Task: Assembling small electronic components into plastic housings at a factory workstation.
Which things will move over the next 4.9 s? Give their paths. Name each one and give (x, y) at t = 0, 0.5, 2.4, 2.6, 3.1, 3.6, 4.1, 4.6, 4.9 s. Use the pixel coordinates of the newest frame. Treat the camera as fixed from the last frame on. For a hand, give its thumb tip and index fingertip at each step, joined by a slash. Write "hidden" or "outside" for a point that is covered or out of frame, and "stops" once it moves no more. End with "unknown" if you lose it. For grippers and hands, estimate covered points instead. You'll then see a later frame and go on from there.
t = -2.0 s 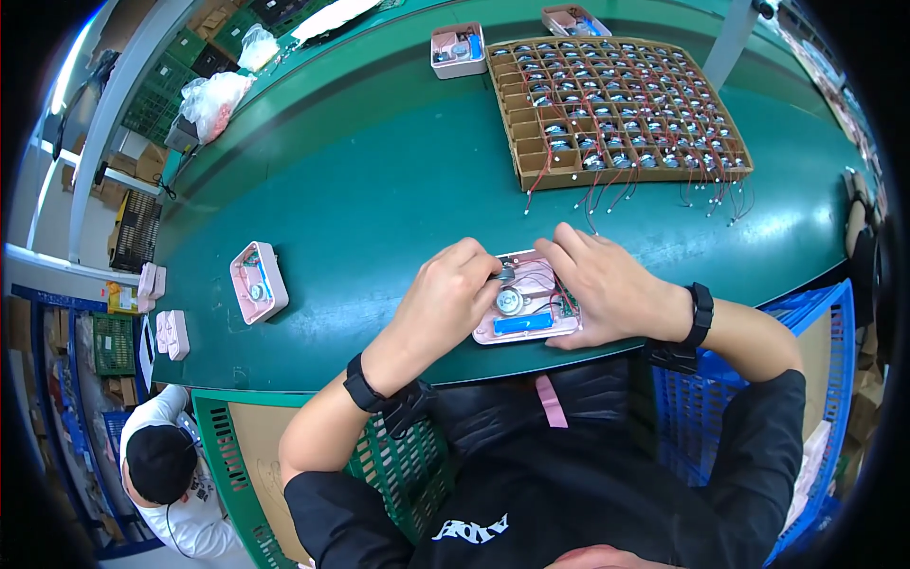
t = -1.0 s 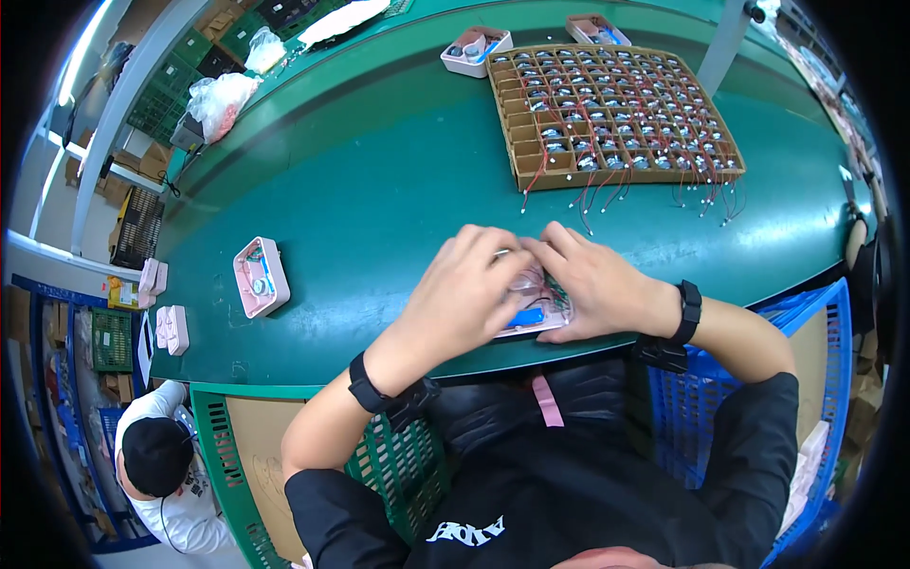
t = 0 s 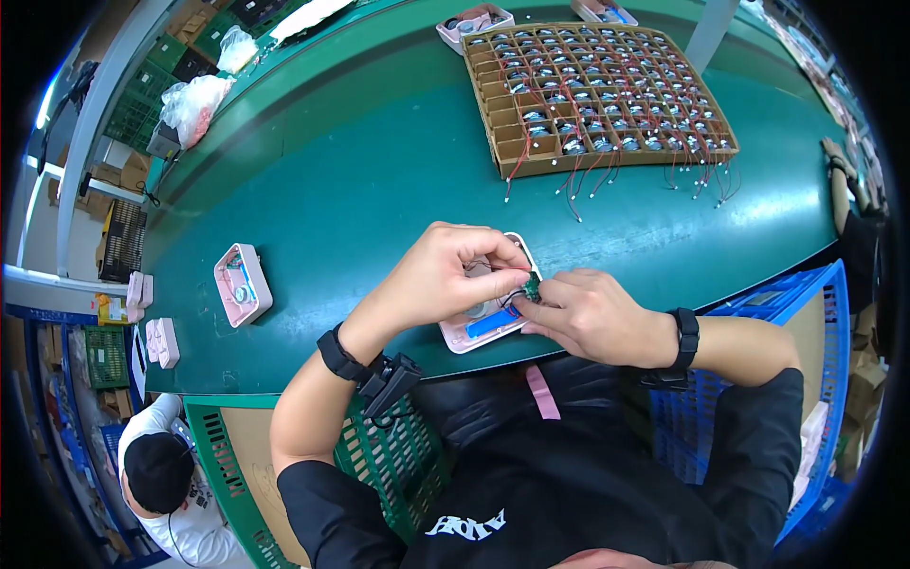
pink plastic housing with blue battery: (488, 296) (493, 295) (470, 320) (456, 343) (450, 325) (464, 325) (448, 355) (401, 274) (350, 75)
left hand: (520, 281)/(520, 273) (509, 288)/(512, 281) (518, 294)/(516, 285) (525, 288)/(516, 286) (535, 291)/(521, 287) (518, 300)/(512, 292) (517, 318)/(520, 280) (426, 295)/(452, 214) (407, 170)/(398, 112)
right hand: (532, 333)/(523, 307) (533, 335)/(524, 311) (538, 330)/(528, 310) (544, 323)/(529, 305) (544, 313)/(534, 299) (542, 316)/(533, 301) (545, 311)/(524, 297) (548, 312)/(538, 295) (548, 319)/(542, 301)

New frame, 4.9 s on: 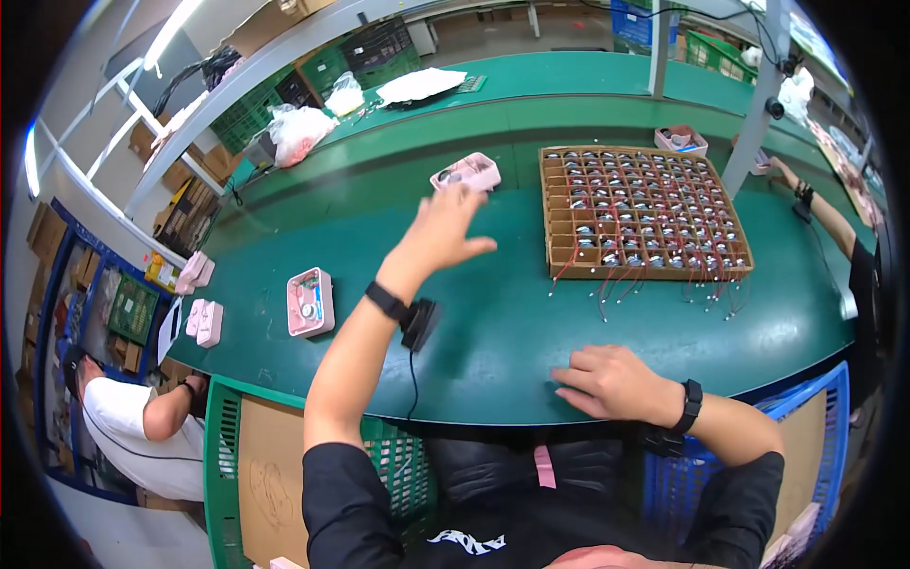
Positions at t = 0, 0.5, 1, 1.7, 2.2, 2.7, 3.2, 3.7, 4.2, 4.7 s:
pink plastic housing with blue battery: (466, 175) (502, 158) stops
pink plastic housing with blue battery: (310, 302) (310, 302) (307, 300) (541, 336) (529, 328) (529, 328) (539, 339) (546, 350) stops
small round speaker with wires: hidden hidden hidden (620, 266) (584, 361) (570, 340) (527, 322) (524, 332) stops
left hand: (479, 253)/(483, 204) (441, 309)/(430, 282) (322, 318)/(307, 314) (530, 376)/(534, 353) (576, 389)/(585, 351) (559, 351)/(561, 328) (519, 337)/(518, 324) (512, 343)/(509, 331) (517, 341)/(517, 333) (516, 338)/(518, 328)
right hand: (564, 392)/(563, 377) (566, 404)/(562, 383) (594, 310)/(612, 309) (659, 240)/(656, 260) (665, 349)/(649, 366) (566, 359)/(573, 334) (559, 364)/(557, 304) (564, 395)/(561, 316) stops

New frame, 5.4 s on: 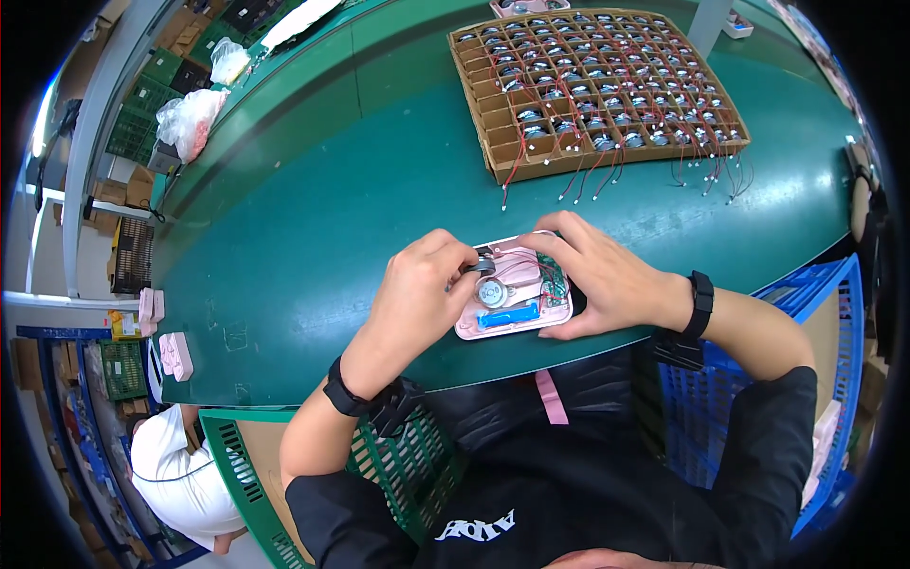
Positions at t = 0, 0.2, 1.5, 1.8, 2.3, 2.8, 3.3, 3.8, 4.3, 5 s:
left hand: (474, 278)/(469, 262) (473, 276)/(469, 262) (459, 292)/(464, 268) (461, 286)/(465, 269) (527, 305)/(527, 293) (530, 289)/(533, 273) (532, 290)/(534, 276) (525, 285)/(531, 274) (536, 304)/(537, 284) (527, 295)/(530, 282)
right hand: (549, 331)/(522, 241) (549, 329)/(522, 241) (548, 330)/(522, 229) (548, 328)/(519, 231) (551, 322)/(543, 302) (549, 319)/(530, 300) (558, 322)/(542, 305) (554, 321)/(534, 299) (565, 322)/(541, 304) (553, 316)/(535, 300)

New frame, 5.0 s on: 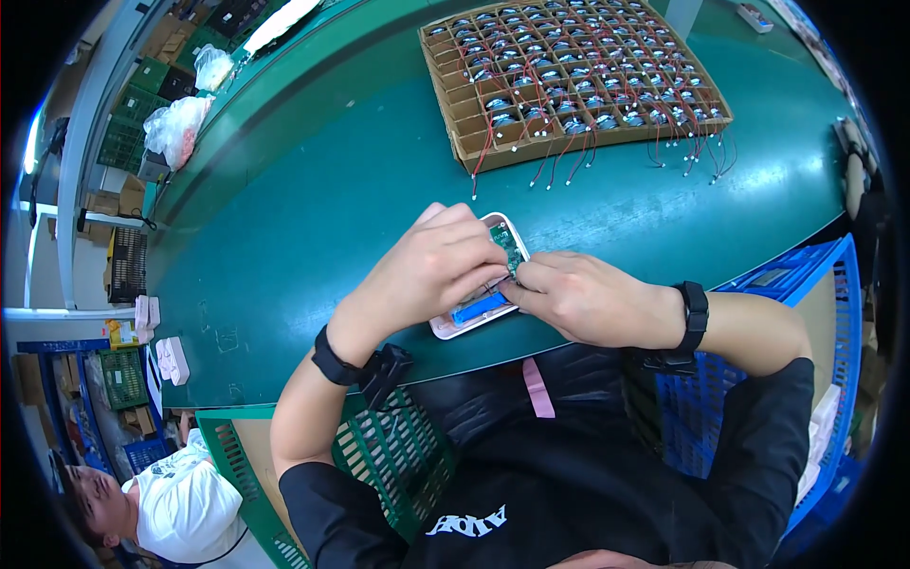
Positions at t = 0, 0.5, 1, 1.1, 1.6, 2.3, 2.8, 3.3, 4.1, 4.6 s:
pink plastic housing with blue battery: (479, 279) (479, 308) stops
left hand: (500, 284)/(502, 271) (495, 285)/(494, 279) (508, 283)/(502, 279) (510, 287)/(502, 283) (488, 263)/(492, 261) (515, 293)/(515, 287) (491, 281)/(487, 281) (493, 277)/(490, 278) (505, 275)/(496, 272) (494, 280)/(498, 267)
right hand: (530, 305)/(510, 289) (546, 295)/(514, 296) (556, 283)/(521, 284) (554, 284)/(521, 287) (546, 289)/(514, 283) (537, 299)/(525, 291) (542, 293)/(516, 290) (538, 298)/(519, 294) (545, 293)/(530, 289) (540, 293)/(529, 287)

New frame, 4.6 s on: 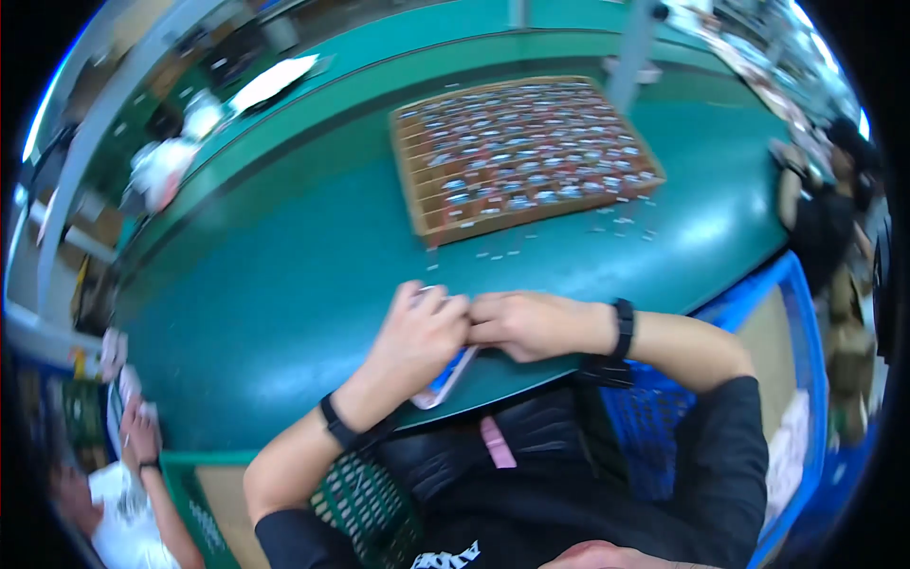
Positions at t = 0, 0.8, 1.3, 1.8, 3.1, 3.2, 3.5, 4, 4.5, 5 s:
pink plastic housing with blue battery: (441, 361) (430, 350) (443, 352) (435, 354) (438, 357) (439, 358) (437, 360) (440, 356) (459, 338) (433, 334)
left hand: (448, 339)/(451, 328) (429, 337)/(428, 333) (449, 332)/(453, 319) (442, 327)/(446, 317) (445, 339)/(438, 339) (445, 338)/(438, 339) (443, 340)/(443, 336) (449, 342)/(451, 330) (469, 320)/(459, 315) (474, 365)/(464, 357)
right hand: (490, 348)/(480, 344) (454, 350)/(458, 343) (483, 351)/(467, 347) (483, 360)/(469, 349) (481, 361)/(467, 347) (480, 361)/(466, 347) (480, 364)/(469, 349) (494, 346)/(477, 338) (506, 328)/(481, 322) (509, 361)/(494, 344)

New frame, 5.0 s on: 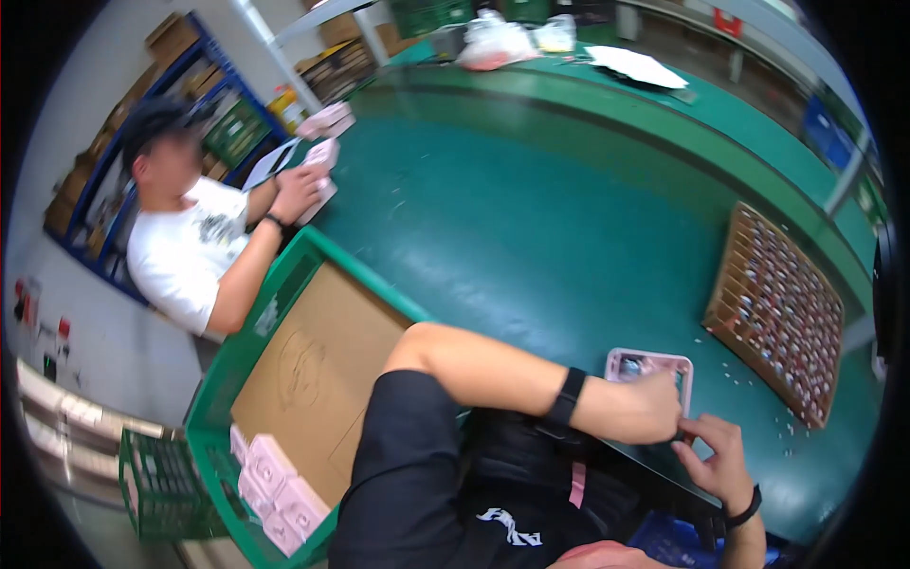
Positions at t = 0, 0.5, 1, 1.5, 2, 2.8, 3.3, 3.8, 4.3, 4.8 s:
pink plastic housing with blue battery: (648, 381) (702, 168) stops
pink plastic housing with blue battery: hidden hidden hidden hidden hidden hidden hidden hidden (672, 371) (648, 368)
left hand: (640, 426)/(640, 414) (614, 374)/(627, 344) (603, 379)/(630, 343) (601, 373)/(604, 346) (583, 380)/(587, 362) (563, 374)/(563, 351) (609, 308)/(607, 300) (595, 306)/(591, 294) (666, 367)/(696, 325) (654, 339)/(653, 331)
right hand: (677, 448)/(681, 429) (664, 445)/(668, 431) (640, 442)/(649, 425) (744, 485)/(755, 472) unknown

